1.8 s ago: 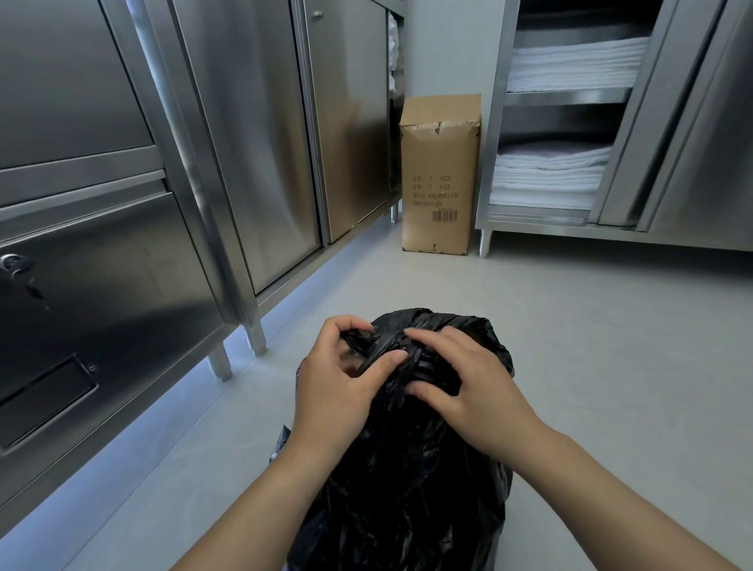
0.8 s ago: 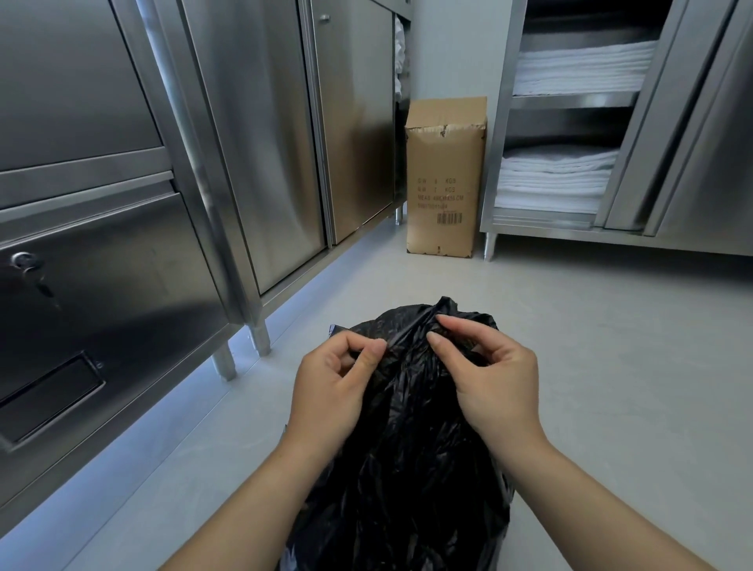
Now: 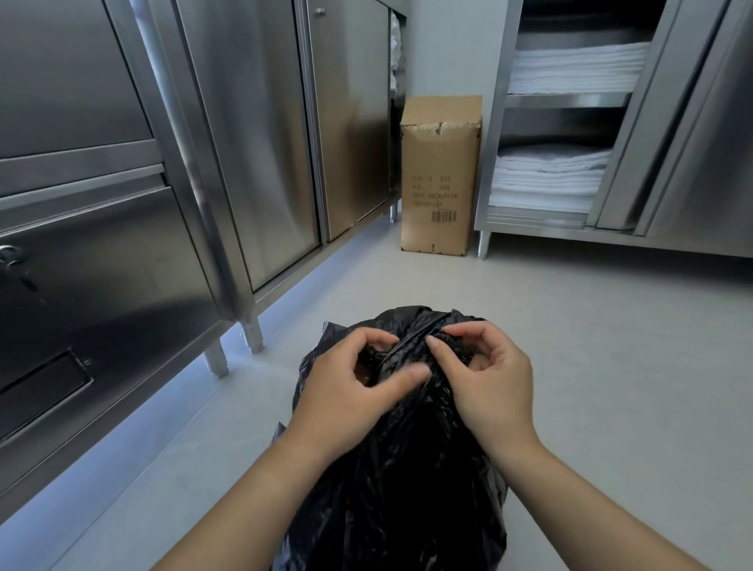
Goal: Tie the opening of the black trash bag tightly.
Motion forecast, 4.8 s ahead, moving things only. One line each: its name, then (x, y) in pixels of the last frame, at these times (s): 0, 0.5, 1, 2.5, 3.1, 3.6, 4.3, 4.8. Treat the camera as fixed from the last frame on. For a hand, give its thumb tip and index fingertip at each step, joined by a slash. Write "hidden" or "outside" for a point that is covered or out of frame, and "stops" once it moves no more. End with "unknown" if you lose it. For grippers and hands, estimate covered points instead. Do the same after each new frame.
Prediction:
black trash bag: (400, 459) (392, 462) (377, 463) (389, 454) (385, 451) (384, 441) stops
left hand: (419, 367)/(402, 346) (387, 351)/(379, 341) (372, 354)/(369, 329) (387, 377)/(385, 353) (372, 367)/(373, 353) (375, 362)/(374, 347) (370, 352)/(373, 343) (376, 355)/(367, 338)
right hand: (430, 337)/(444, 334) (403, 369)/(408, 315) (388, 400)/(394, 311) (403, 370)/(400, 305) (396, 378)/(389, 310) (377, 376)/(372, 348) (383, 376)/(386, 348) (393, 362)/(391, 351)

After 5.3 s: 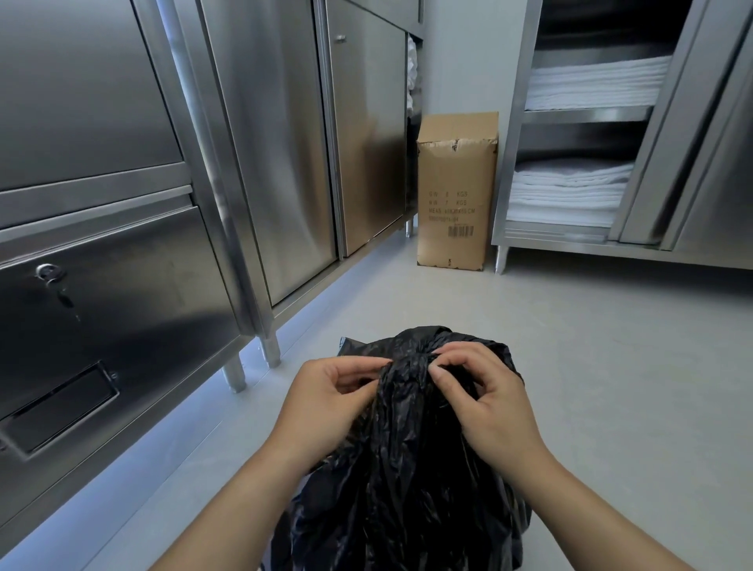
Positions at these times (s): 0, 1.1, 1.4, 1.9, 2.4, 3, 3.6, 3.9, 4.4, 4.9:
black trash bag: (402, 465) (411, 478) (414, 482) (421, 480) (417, 490) (425, 491) (419, 485) (419, 491) (420, 490) (417, 501)
left hand: (396, 376)/(404, 365) (386, 376)/(391, 389) (371, 353)/(383, 380) (363, 333)/(381, 336) (357, 372)/(374, 377) (389, 360)/(414, 373) (385, 358)/(405, 377) (377, 372)/(395, 395) (377, 369)/(395, 390) (385, 373)/(402, 394)
right hand: (431, 370)/(429, 373) (507, 341)/(495, 345) (510, 350)/(505, 356) (499, 338)/(488, 324) (512, 364)/(502, 353) (525, 358)/(511, 347) (476, 361)/(463, 353) (473, 382)/(456, 385) (493, 365)/(468, 365) (481, 379)/(471, 378)

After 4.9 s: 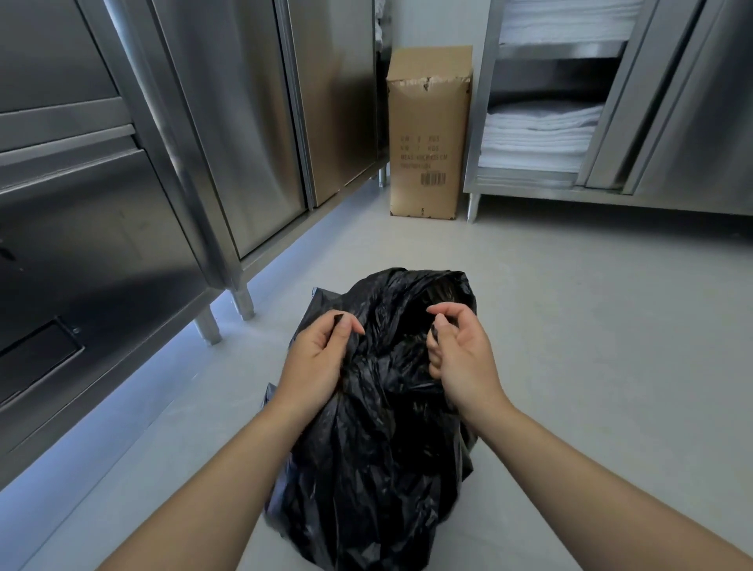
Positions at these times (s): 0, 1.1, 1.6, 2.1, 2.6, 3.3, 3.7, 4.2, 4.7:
black trash bag: (376, 421) (384, 411) (382, 395) (380, 380) (385, 394) (365, 407) (374, 415) (382, 413) (386, 416)
left hand: (345, 312)/(362, 331) (342, 308)/(365, 292) (340, 313)/(362, 316) (346, 292)/(375, 290) (372, 303)/(379, 309) (307, 309)/(316, 318) (343, 290)/(358, 288) (374, 300)/(384, 302) (382, 301)/(397, 295)
right hand: (436, 314)/(426, 313) (456, 317)/(440, 303) (425, 320)/(416, 301) (431, 302)/(402, 301) (415, 303)/(399, 304) (471, 288)/(456, 295) (428, 278)/(414, 280) (403, 301)/(394, 300) (402, 312)/(405, 297)

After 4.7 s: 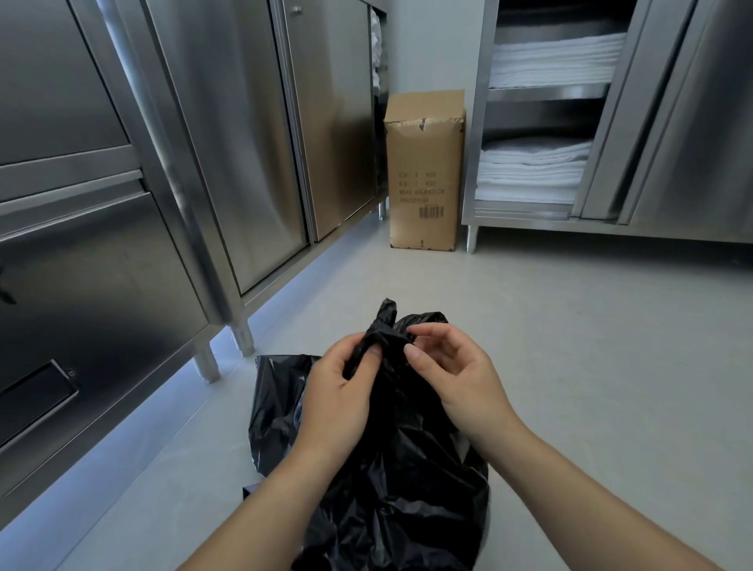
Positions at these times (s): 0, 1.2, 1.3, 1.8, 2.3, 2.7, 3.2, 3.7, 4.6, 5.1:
black trash bag: (388, 465) (331, 295) (276, 131) hidden hidden outside outside outside outside outside
left hand: (382, 341)/(397, 335) (201, 16)/(248, 15) outside unknown
right hand: (402, 352)/(405, 336) (362, 64)/(365, 30) outside unknown

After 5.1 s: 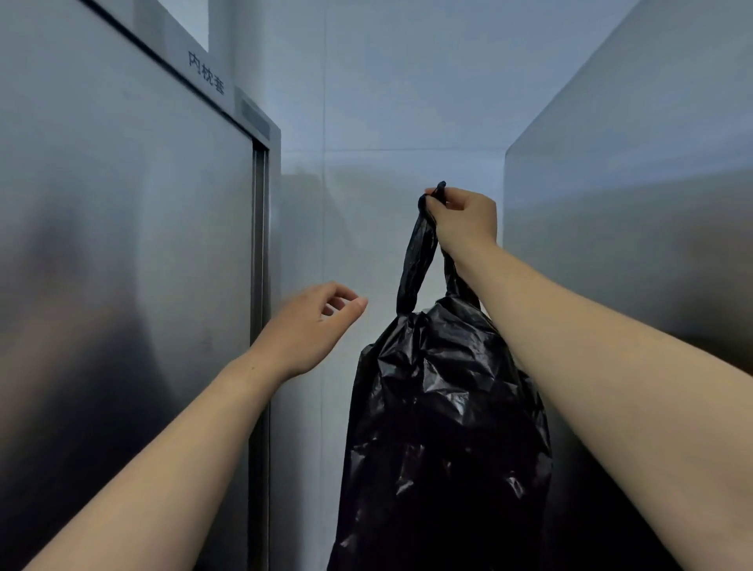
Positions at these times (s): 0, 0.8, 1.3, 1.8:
black trash bag: (441, 441) outside outside outside
left hand: (362, 297)/(361, 302) (373, 420)/(372, 421) outside/(374, 537) outside
right hand: (427, 198)/(421, 191) (408, 403)/(403, 393) (420, 567)/(429, 545) outside

